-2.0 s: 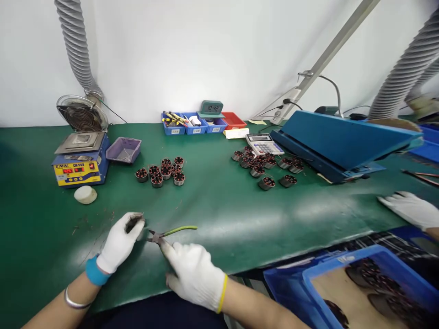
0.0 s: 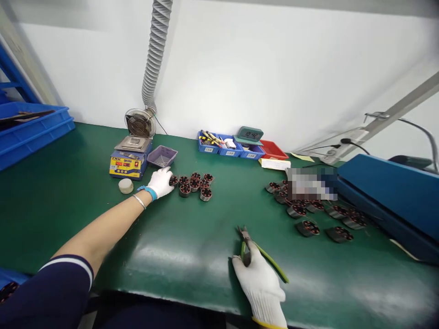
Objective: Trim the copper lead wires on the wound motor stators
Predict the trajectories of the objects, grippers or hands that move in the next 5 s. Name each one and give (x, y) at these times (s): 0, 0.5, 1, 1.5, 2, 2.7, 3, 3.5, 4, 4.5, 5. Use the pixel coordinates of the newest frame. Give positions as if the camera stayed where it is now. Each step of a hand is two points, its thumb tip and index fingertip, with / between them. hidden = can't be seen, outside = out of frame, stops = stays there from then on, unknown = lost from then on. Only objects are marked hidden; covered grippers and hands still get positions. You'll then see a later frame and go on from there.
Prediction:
copper-wound motor stator: (174, 181) (174, 235) (176, 245) (173, 243) (175, 247) (174, 252) (175, 248) (172, 244) (175, 246) stops
left hand: (176, 184)/(173, 177) (172, 241)/(174, 207) (176, 251)/(178, 212) (176, 250)/(178, 214) (177, 251)/(179, 216) (175, 262)/(183, 221) (173, 263)/(175, 212) (174, 253)/(182, 217) (176, 253)/(183, 217) (179, 250)/(179, 216) (154, 223)/(161, 220)
right hand: (238, 253)/(248, 240) (226, 249)/(235, 231) (184, 268)/(181, 239) (180, 239)/(179, 218) (187, 260)/(184, 232) (195, 281)/(197, 260) (184, 261)/(190, 254) (177, 241)/(177, 241) (182, 264)/(175, 258) (187, 263)/(184, 263) (186, 261)/(186, 264)

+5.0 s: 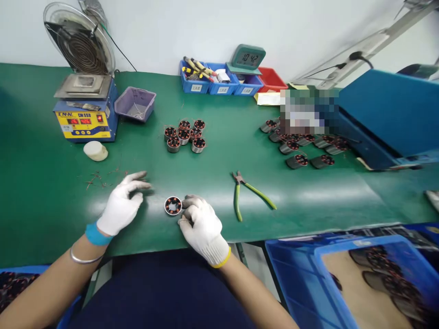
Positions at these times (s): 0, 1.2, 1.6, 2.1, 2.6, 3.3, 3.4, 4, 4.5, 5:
copper-wound motor stator: (173, 207) (173, 208) (174, 209) (177, 211) (178, 209) (173, 209) (173, 209) (175, 213) (175, 224) (170, 225)
left hand: (141, 192)/(148, 186) (177, 214)/(183, 208) (179, 214)/(181, 208) (175, 212)/(179, 210) (181, 208)/(180, 212) (174, 217)/(177, 204) (174, 216)/(176, 204) (177, 213)/(182, 206) (171, 209)/(175, 223) (173, 216)/(180, 217)
right hand: (184, 217)/(185, 221) (192, 234)/(182, 228) (186, 215)/(188, 214) (187, 206)/(190, 215) (184, 220)/(190, 228) (185, 214)/(180, 205) (185, 215)/(180, 208) (185, 212)/(191, 220) (190, 225)/(194, 235) (187, 220)/(190, 224)

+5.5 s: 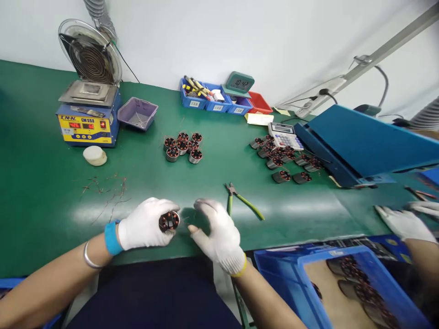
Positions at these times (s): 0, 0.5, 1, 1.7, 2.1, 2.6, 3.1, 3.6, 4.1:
copper-wound motor stator: (167, 222) (165, 213) (163, 207) (164, 210) (166, 211) stops
right hand: (188, 225)/(188, 213) (198, 250)/(196, 251) (178, 212)/(176, 209) (183, 206)/(180, 187) (178, 208)/(179, 196) (168, 192)/(172, 197) (186, 204)/(187, 206) (185, 217)/(179, 213) (188, 219)/(184, 218)

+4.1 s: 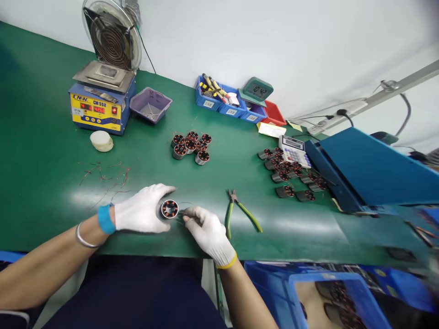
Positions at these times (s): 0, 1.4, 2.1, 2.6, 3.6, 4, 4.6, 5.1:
copper-wound motor stator: (169, 209) (172, 210) (176, 207) (179, 224) (177, 217) (173, 219) (175, 209) (174, 213)
left hand: (168, 218)/(175, 192) (175, 218)/(172, 205) (178, 213)/(177, 202) (173, 261)/(158, 253) (180, 222)/(181, 222) (172, 214)/(163, 214) (175, 219)/(174, 213) (172, 222)/(174, 214)
right hand: (187, 219)/(183, 217) (184, 227)/(182, 220) (188, 214)/(184, 215) (192, 226)/(187, 230) (192, 218)/(195, 226) (194, 225)/(192, 225) (185, 220)/(186, 225) (190, 208)/(189, 193)

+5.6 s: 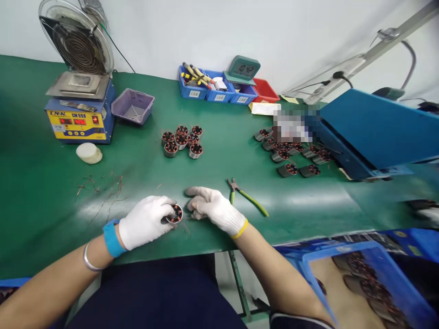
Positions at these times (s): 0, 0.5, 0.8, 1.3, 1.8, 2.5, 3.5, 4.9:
copper-wound motor stator: (174, 214) (174, 218) (175, 218) (171, 219) (178, 226) (169, 221) (166, 216) (165, 202)
left hand: (175, 222)/(173, 218) (177, 225)/(174, 222) (177, 226)/(174, 224) (176, 216)/(175, 213) (171, 248)/(163, 247) (171, 219)/(175, 210) (172, 221)/(172, 208) (174, 207)/(170, 202)
right hand: (192, 206)/(185, 193) (191, 230)/(184, 219) (191, 221)/(189, 215) (188, 221)/(183, 217) (189, 215)/(183, 216) (182, 211)/(181, 208) (188, 217)/(176, 208) (231, 209)/(241, 190)

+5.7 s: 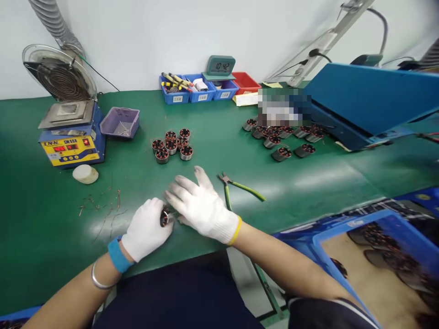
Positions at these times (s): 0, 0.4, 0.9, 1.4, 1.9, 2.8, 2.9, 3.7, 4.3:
green-handled cutting pliers: (234, 189) (234, 189) (227, 194) (196, 237) (190, 225) (197, 235) (197, 234) (197, 237) (203, 230)
copper-wound motor stator: (165, 217) (161, 218) (165, 213) (166, 214) (166, 214) (161, 220) (163, 222) (168, 220) (155, 220)
left hand: (166, 216)/(164, 216) (168, 218)/(165, 214) (168, 213)/(167, 212) (167, 213)/(168, 209) (166, 213)/(168, 211) (160, 222)/(166, 209) (162, 223)/(170, 214) (169, 215)/(170, 218) (157, 219)/(148, 197)
right hand: (179, 205)/(168, 207) (219, 204)/(227, 178) (235, 201)/(232, 189) (201, 255)/(188, 238) (191, 239)/(184, 224) (203, 241)/(187, 226) (203, 242)/(187, 227) (201, 249)/(196, 238) (204, 235)/(195, 220)

